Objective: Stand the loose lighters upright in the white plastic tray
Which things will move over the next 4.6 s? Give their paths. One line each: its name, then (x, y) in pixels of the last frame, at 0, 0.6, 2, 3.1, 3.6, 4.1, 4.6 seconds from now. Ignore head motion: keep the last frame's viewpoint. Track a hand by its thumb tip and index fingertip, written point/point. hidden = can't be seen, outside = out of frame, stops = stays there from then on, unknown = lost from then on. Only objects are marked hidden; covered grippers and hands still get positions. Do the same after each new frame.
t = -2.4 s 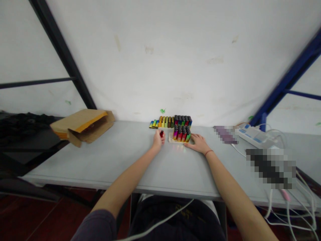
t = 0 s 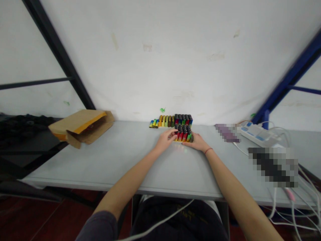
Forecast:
blue gradient lighter: (151, 123) hidden (146, 124) (148, 132) (158, 122) (164, 133) (166, 135)
purple gradient lighter: hidden hidden (157, 124) (161, 135) stops
blue gradient lighter: hidden hidden (154, 123) (158, 135) stops
blue gradient lighter: hidden hidden (152, 123) (154, 134) stops
green-yellow gradient lighter: (154, 123) hidden (149, 124) (150, 134) stops
left hand: (177, 136)/(178, 132) (154, 126)/(156, 121) (158, 129)/(159, 124) (149, 130)/(147, 132) (161, 119)/(160, 121) (160, 122)/(166, 133) (164, 130)/(167, 136)
right hand: (182, 142)/(185, 133) (183, 144)/(186, 133) (183, 144)/(186, 135) (183, 144)/(185, 134) (188, 146)/(188, 134) stops

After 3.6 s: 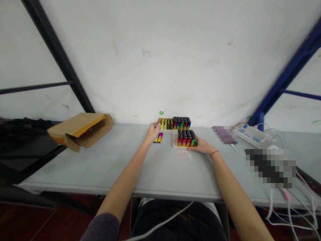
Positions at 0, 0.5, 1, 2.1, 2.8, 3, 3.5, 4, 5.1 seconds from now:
blue gradient lighter: (157, 125) (163, 136) (165, 138) (168, 128) (173, 133) (174, 134) stops
left hand: (159, 122)/(159, 124) (159, 125)/(164, 136) (163, 133)/(166, 139) (171, 126)/(170, 129) (175, 131)/(176, 129) (176, 133)/(177, 129) (172, 133)/(173, 129) (167, 137)/(166, 139) (158, 125)/(162, 134)

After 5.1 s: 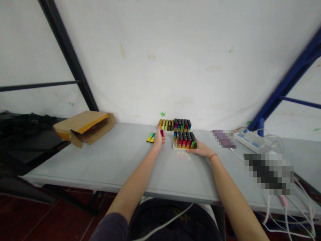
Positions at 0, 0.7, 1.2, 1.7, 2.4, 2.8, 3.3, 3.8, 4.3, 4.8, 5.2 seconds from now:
purple gradient lighter: (162, 134) (161, 133) (162, 134) (167, 135) (174, 137) stops
blue gradient lighter: (157, 138) (157, 138) (157, 138) (157, 138) (157, 138) (161, 138) (165, 138) (166, 134) (165, 134) stops

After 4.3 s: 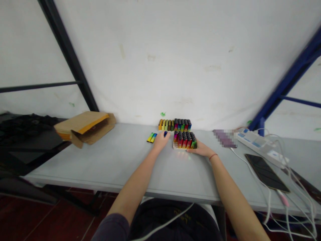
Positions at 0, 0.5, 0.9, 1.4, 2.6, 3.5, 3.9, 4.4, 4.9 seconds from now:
blue gradient lighter: (166, 134) (164, 134) (163, 133) (166, 131) (175, 138) stops
blue gradient lighter: (153, 138) (153, 138) (153, 138) (153, 138) (153, 138) (162, 137) (163, 131) (160, 135) (161, 131)
left hand: (168, 133)/(168, 137) (167, 132)/(167, 136) (165, 132)/(166, 134) (169, 130)/(168, 128) (176, 138)/(178, 135) (163, 139)/(162, 137) (166, 128)/(163, 128) (158, 128)/(163, 131) (166, 129)/(165, 131)

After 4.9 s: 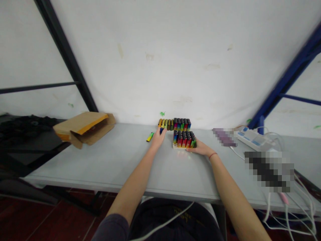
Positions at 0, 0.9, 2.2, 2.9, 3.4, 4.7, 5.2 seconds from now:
blue gradient lighter: (161, 131) (160, 132) (170, 136) (175, 139) stops
green-yellow gradient lighter: (150, 137) (150, 137) (150, 137) (150, 137) hidden (158, 128) (162, 132)
left hand: (165, 129)/(165, 130) (163, 130)/(163, 133) (172, 135)/(173, 131) (174, 139)/(178, 136) (161, 131)/(163, 128) (162, 124)/(162, 127) (166, 131)/(165, 135)

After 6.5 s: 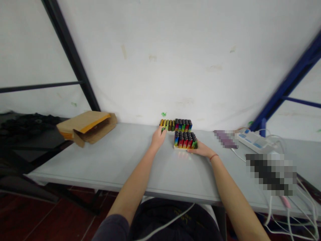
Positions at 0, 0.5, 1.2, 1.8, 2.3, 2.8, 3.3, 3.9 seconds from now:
white plastic tray of lighters: (186, 141) (186, 141) (186, 141) (186, 141) (186, 141) (199, 140) (202, 134) (200, 129)
green-yellow gradient lighter: (163, 130) (165, 128) (176, 142) (176, 142) (177, 142) (193, 138) stops
left hand: (165, 130)/(166, 131) (169, 128)/(168, 125) (177, 140)/(176, 137) (177, 139)/(176, 137) (178, 141)/(177, 138) (167, 137)/(169, 139) (165, 137)/(162, 130) (164, 138)/(163, 133)
right hand: (186, 151)/(186, 137) (186, 151)/(186, 137) (186, 151)/(186, 137) (186, 151)/(186, 137) (186, 151)/(186, 138) (200, 149)/(201, 139) (202, 141)/(208, 141) (199, 135)/(204, 135)

